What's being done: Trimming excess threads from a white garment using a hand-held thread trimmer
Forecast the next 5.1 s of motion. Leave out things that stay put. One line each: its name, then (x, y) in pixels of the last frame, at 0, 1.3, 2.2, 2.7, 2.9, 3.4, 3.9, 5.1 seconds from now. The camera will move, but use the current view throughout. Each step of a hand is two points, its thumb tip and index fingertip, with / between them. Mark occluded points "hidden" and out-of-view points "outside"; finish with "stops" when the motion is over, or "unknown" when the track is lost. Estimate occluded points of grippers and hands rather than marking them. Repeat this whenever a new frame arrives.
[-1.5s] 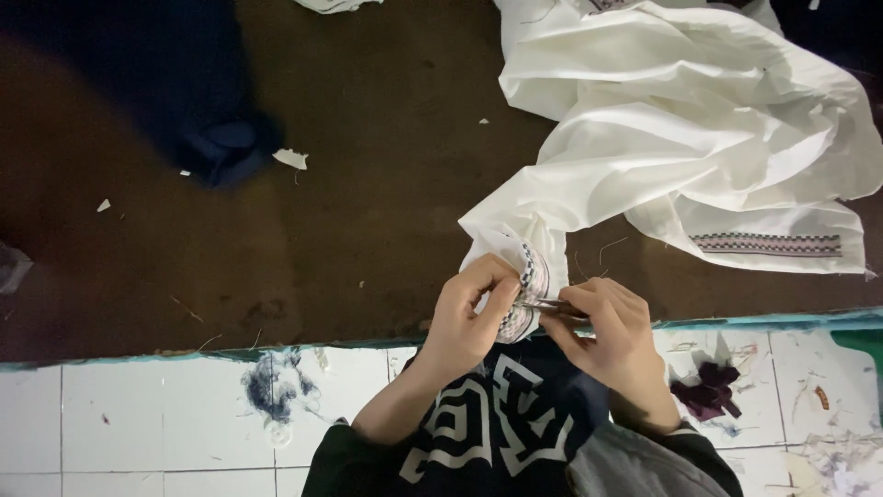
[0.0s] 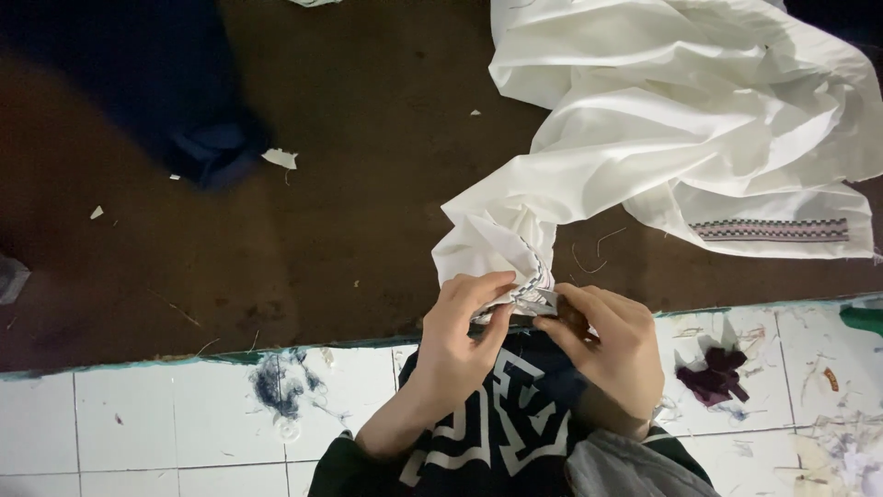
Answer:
white garment with embroidered trim: (683, 117) (675, 124) (674, 122) (668, 121) stops
metal thread snips with yellow handle: (568, 315) (588, 312) (590, 301) (581, 310) (546, 317) (544, 315) (538, 308) (553, 320)
left hand: (508, 310)/(511, 277) (509, 309)/(517, 287) (489, 280)/(497, 271) (484, 292)/(481, 279) (496, 303)/(496, 274) (492, 300)/(480, 268) (497, 302)/(491, 279) (503, 301)/(498, 284)
right hand: (534, 319)/(553, 295) (580, 319)/(571, 299) (558, 323)/(561, 328) (545, 294)/(547, 282) (518, 294)/(513, 282) (522, 322)/(538, 292) (520, 317)/(536, 302) (544, 312)/(536, 292)

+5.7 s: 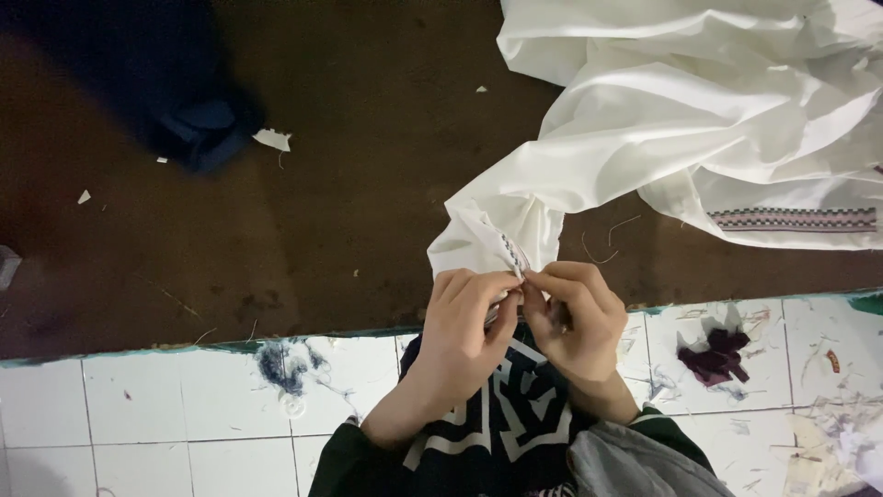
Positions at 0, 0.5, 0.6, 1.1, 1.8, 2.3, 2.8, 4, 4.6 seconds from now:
metal thread snips with yellow handle: (557, 313) (554, 306) (554, 303) (543, 301) (546, 312) (572, 362) (566, 306) (554, 292) (560, 305)
left hand: (515, 298)/(520, 285) (488, 293)/(485, 270) (485, 288)/(493, 278) (495, 291)/(503, 270) (510, 299)/(503, 269) (503, 290)/(491, 256) (508, 294)/(498, 263) (504, 286)/(521, 263) (509, 292)/(521, 264)
right hand: (527, 284)/(526, 276) (519, 324)/(545, 273) (532, 309)/(550, 271) (522, 316)/(539, 286) (532, 281)/(524, 275) (540, 347)/(536, 340) (538, 290)/(534, 280) (523, 297)/(543, 271) (520, 290)/(535, 267)

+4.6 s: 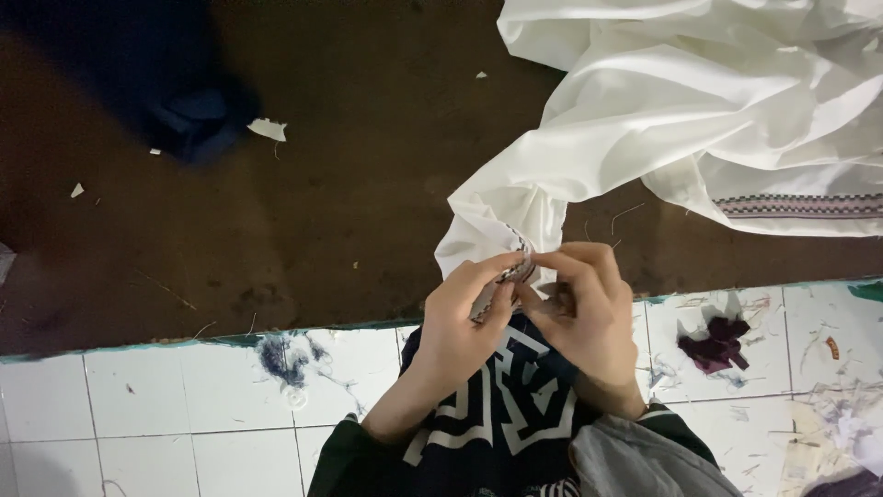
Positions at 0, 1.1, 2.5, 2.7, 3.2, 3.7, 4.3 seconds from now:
white garment with embroidered trim: (698, 92) (694, 94) (758, 59) (740, 63) (724, 45) (639, 56) (597, 61)
metal thread snips with yellow handle: (561, 297) (749, 287) hidden (774, 261) outside (814, 144) (673, 205)
left hand: (510, 284)/(522, 255) (454, 263)/(457, 228) (599, 331)/(623, 329) (521, 308)/(539, 297) (385, 220)/(381, 204) (445, 51)/(449, 35) (542, 165)/(506, 157)
right hand: (521, 282)/(537, 258) (746, 278)/(742, 307) (649, 394)/(622, 393) (741, 244)/(734, 243) outside (658, 270)/(684, 275) (616, 203)/(598, 198)

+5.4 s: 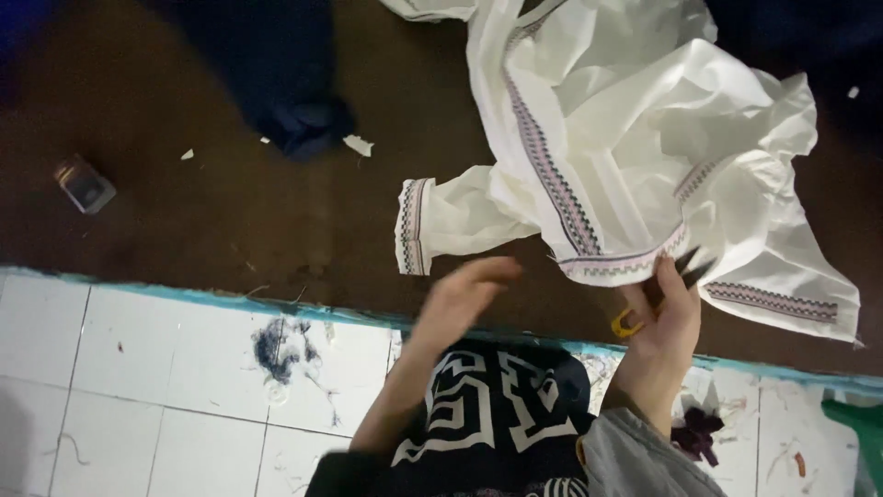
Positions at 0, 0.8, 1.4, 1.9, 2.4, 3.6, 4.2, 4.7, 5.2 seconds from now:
white garment with embroidered trim: (635, 152) (653, 194) (643, 171) (601, 168) (655, 80) (510, 135) (524, 160) (521, 152) (522, 152)
metal thread snips with yellow handle: (657, 290) hidden hidden (673, 189) hidden (834, 265) (668, 319) (673, 323) (666, 314)
left hand: (495, 289)/(517, 267) (552, 119)/(561, 154) (591, 59)/(584, 74) (457, 190)/(452, 205) outside/(233, 18) (168, 120)/(140, 102) (579, 276)/(590, 249) (616, 258)/(614, 261) (627, 306)/(623, 299)
right hand: (639, 294)/(671, 259) (678, 391)/(676, 333) (704, 421)/(681, 414) (652, 176)/(641, 169) (789, 82)/(796, 85) (780, 235)/(797, 247) (643, 297)/(629, 307) (651, 300)/(635, 307) (642, 293)/(631, 303)

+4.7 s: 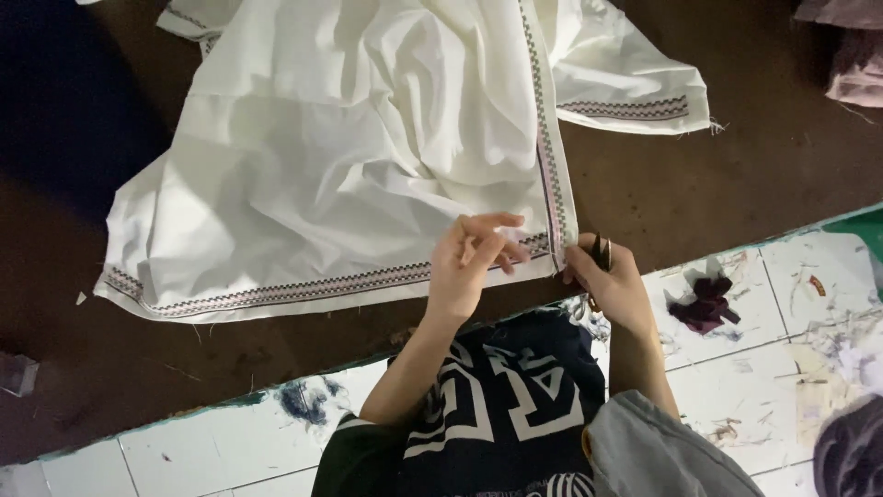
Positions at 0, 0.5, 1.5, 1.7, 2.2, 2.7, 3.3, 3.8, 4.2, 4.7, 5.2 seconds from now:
metal thread snips with yellow handle: (600, 258) (590, 252) (609, 270) (588, 269) (585, 270) (579, 259) (606, 270) (604, 257) (588, 258) (578, 279) (563, 278)
left hand: (503, 235)/(505, 236) (545, 266)/(539, 261) (535, 260)/(531, 259) (539, 260)/(535, 255) (534, 268)/(527, 268) (536, 282)/(531, 280) (546, 293)/(540, 295) (599, 347)/(591, 340) (547, 265)/(537, 260) stops
right hand: (571, 244)/(560, 257) (560, 241)/(554, 254) (591, 287)/(604, 250) (580, 288)/(593, 263) (581, 283)/(589, 265) (577, 274)/(583, 261) (591, 273)/(595, 259) (580, 256)/(590, 236) (567, 251)/(569, 246) (578, 294)/(589, 280) (561, 294)/(573, 285)

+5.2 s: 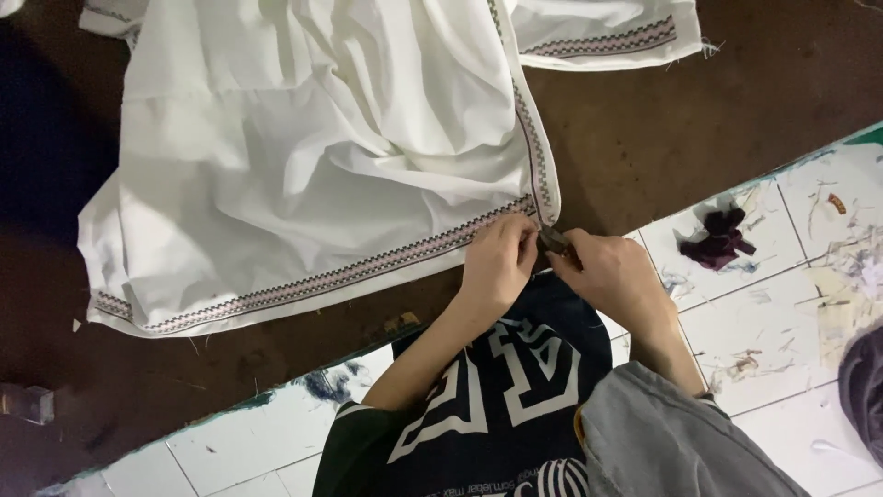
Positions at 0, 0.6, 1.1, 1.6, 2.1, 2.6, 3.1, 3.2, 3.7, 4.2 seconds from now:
white garment with embroidered trim: (356, 141) (342, 139) (339, 144) (330, 148) (329, 154) (321, 156) stops
metal thread snips with yellow handle: (557, 244) (658, 213) (567, 212) (627, 207) (585, 211) (564, 207) (486, 249) (483, 250) (434, 277) (424, 264)
left hand: (534, 232)/(532, 231) (649, 360)/(642, 357) (462, 206)/(441, 200) (497, 247)/(505, 243) (460, 260)/(436, 250) (417, 267)/(415, 276) (433, 258)/(423, 263) (426, 261)/(423, 268) (386, 294)/(392, 298) (325, 307)/(329, 310)
right hand: (557, 261)/(570, 250) (635, 217)/(656, 194) (561, 220)/(572, 190) (606, 205)/(618, 188) (566, 214)/(579, 200) (541, 220)/(556, 188) (472, 260)/(480, 244) (472, 263)/(479, 242) (437, 293)/(447, 278) (419, 285)/(429, 261)

